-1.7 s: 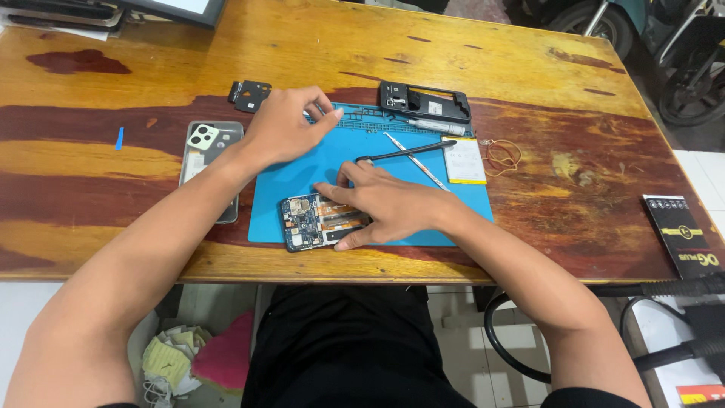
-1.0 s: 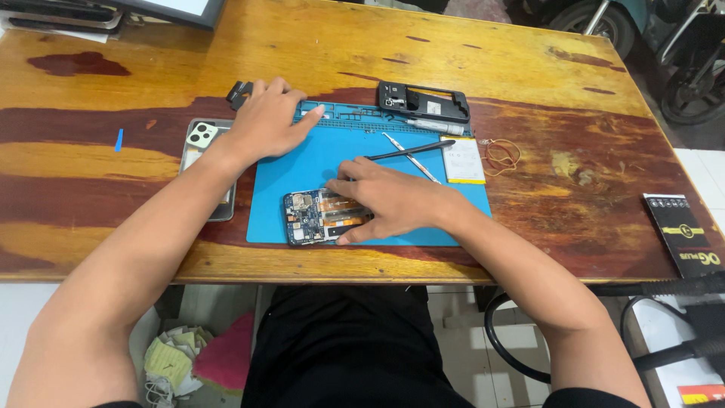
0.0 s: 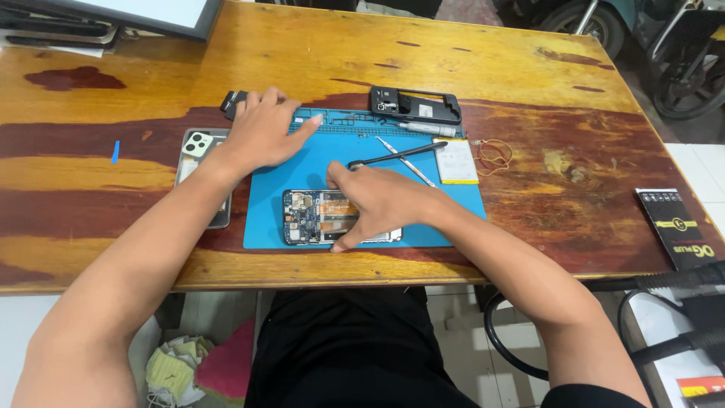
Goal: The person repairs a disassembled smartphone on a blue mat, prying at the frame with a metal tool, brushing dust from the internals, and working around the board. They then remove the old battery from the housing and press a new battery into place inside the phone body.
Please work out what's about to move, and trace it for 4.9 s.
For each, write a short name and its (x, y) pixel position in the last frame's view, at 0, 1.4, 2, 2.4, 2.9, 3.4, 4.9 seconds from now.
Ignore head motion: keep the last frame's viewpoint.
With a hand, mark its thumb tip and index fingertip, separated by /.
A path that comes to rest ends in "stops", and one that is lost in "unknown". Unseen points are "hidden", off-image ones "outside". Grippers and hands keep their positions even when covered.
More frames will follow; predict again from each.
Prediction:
opened smartphone body with exposed circuit board: (340, 218) (336, 135) (321, 154) stops
left hand: (322, 122)/(301, 104) (330, 100)/(347, 107) (328, 131)/(344, 129) (341, 134)/(344, 135) (337, 156)/(344, 135) stops
right hand: (340, 252)/(338, 189) (350, 124)/(340, 128) (331, 142)/(345, 159) (333, 147)/(333, 140) (331, 151)/(334, 148) (329, 169)/(332, 152) (323, 173)/(320, 146)

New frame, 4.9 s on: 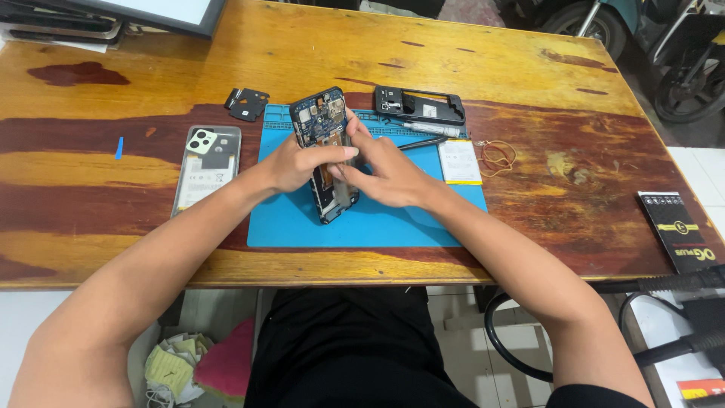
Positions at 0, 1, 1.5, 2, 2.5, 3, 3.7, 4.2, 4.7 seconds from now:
opened smartphone body with exposed circuit board: (326, 154) (326, 153) (326, 152) (325, 151) (325, 152) (306, 135) (309, 142) (314, 145) (317, 150)
black cleaning brush: (413, 146) (413, 146) (413, 146) (413, 146) (413, 146) (388, 151) (385, 103) (367, 105) (358, 115)
left hand: (349, 152)/(350, 138) (349, 152)/(349, 137) (350, 152)/(350, 135) (349, 150)/(349, 134) (343, 150)/(347, 135) (323, 116)/(324, 108) (262, 60)/(338, 117) (275, 63)/(339, 128) (287, 76)/(349, 136)
right hand: (329, 171)/(326, 145) (340, 173)/(330, 130) (341, 171)/(334, 126) (339, 171)/(333, 131) (336, 170)/(328, 142) (377, 169)/(387, 149) (386, 113)/(389, 104) (371, 115)/(365, 95) (360, 125)/(359, 112)

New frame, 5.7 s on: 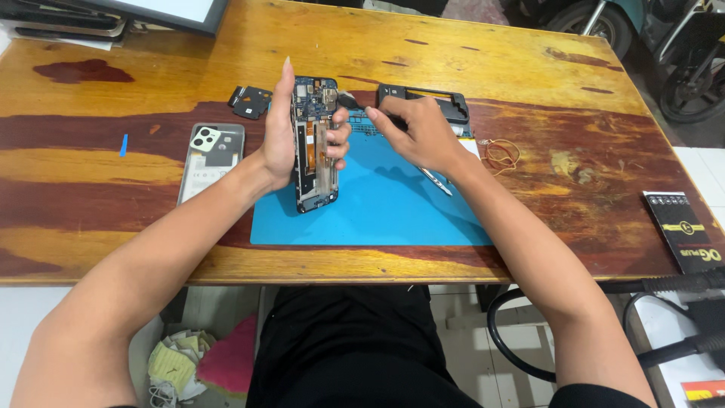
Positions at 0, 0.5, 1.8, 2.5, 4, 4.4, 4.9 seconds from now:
black cleaning brush: (387, 118) (385, 119) (366, 132) (365, 134) (365, 144) (364, 145) (379, 129)
left hand: (278, 60)/(332, 123) (277, 61)/(326, 124) (294, 69)/(342, 126) (298, 70)/(341, 127) (299, 76)/(343, 132) (299, 76)/(342, 132) (289, 71)/(345, 126)
right hand: (371, 112)/(387, 127) (367, 117)/(382, 129) (353, 131)/(371, 145) (353, 133)/(364, 149) (351, 143)/(345, 148) (350, 144)/(343, 148) (363, 126)/(389, 145)

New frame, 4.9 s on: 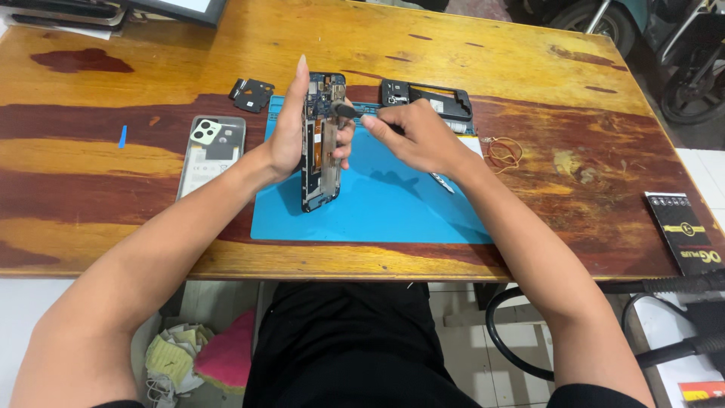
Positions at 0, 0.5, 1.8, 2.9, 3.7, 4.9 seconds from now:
opened smartphone body with exposed circuit board: (323, 142) (324, 144) (320, 141) (321, 140) (333, 144) (282, 93)
black cleaning brush: (383, 124) (345, 121) (348, 124) (386, 118) (350, 116) (355, 160)
left hand: (292, 62)/(347, 120) (295, 70)/(351, 125) (285, 64)/(350, 115) (284, 59)/(350, 122) (293, 64)/(361, 127) (216, 24)/(289, 46)
right hand: (366, 121)/(392, 141) (354, 125)/(357, 145) (343, 122)/(347, 138) (362, 119)/(403, 135) (345, 118)/(369, 138) (348, 167)/(356, 157)

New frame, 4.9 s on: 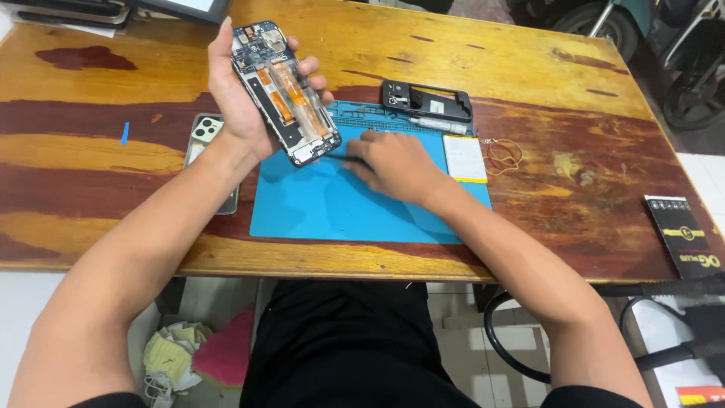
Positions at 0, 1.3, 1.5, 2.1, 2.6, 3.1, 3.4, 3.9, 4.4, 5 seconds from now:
opened smartphone body with exposed circuit board: (282, 93) (327, 66) (327, 68) (319, 84) (297, 94) (299, 92) (300, 93) (309, 94) (329, 105) (329, 118)
black plastic phone midframe: (427, 100) (427, 100) (427, 100) (427, 100) (427, 100) (426, 97) (428, 96) (395, 55) (334, 94) (411, 39)
left hand: (218, 25)/(290, 47) (295, 41)/(298, 33) (298, 46)/(301, 39) (306, 52)/(300, 52) (203, 12)/(285, 33) (221, 25)/(289, 37) (220, 25)/(289, 41) (231, 33)/(290, 46) (237, 54)/(332, 77) (240, 53)/(316, 63)
right hand: (346, 167)/(354, 157) (358, 116)/(360, 101) (358, 118)/(360, 102) (343, 137)/(350, 117) (364, 119)/(361, 126) (418, 116)/(434, 85) (421, 106)/(438, 73) (395, 86)/(418, 63) (344, 138)/(372, 107) (405, 72)/(429, 71)

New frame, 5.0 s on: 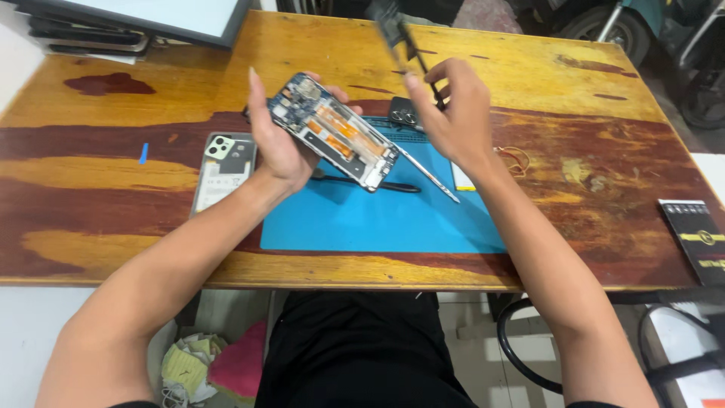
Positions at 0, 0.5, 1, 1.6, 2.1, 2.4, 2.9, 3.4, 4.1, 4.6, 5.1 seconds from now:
opened smartphone body with exposed circuit board: (332, 131) (304, 117) (315, 123) (321, 123) (342, 145) (347, 151) (343, 152) (335, 145) (338, 131) (342, 123) (341, 131)
black plastic phone midframe: (408, 54) (370, 148) (386, 157) (386, 157) (386, 157) (386, 157) (386, 157) (386, 157) (386, 157) (386, 157) hidden
white battery with yellow edges: (462, 176) (462, 176) (472, 174) (493, 165) (435, 122) (394, 145) (369, 164) (363, 165) (366, 151) (362, 145) (358, 153)
left hand: (247, 75)/(319, 81) (210, 71)/(283, 70) (236, 70)/(300, 72) (303, 120)/(306, 72) (327, 144)/(335, 97) (335, 150)/(340, 105) (329, 122)/(340, 108) (322, 117)/(326, 97) (335, 125)/(329, 74) (354, 132)/(360, 94) (352, 140)/(354, 103)
right hand: (405, 85)/(429, 83) (366, 169)/(391, 125) (452, 168)/(481, 163) (467, 162)/(496, 151) (424, 147)/(433, 123) (370, 172)/(390, 105) (350, 184)/(364, 120) (337, 210)/(349, 124) (360, 159)/(359, 137) (360, 147)/(363, 129) (354, 192)/(350, 104)

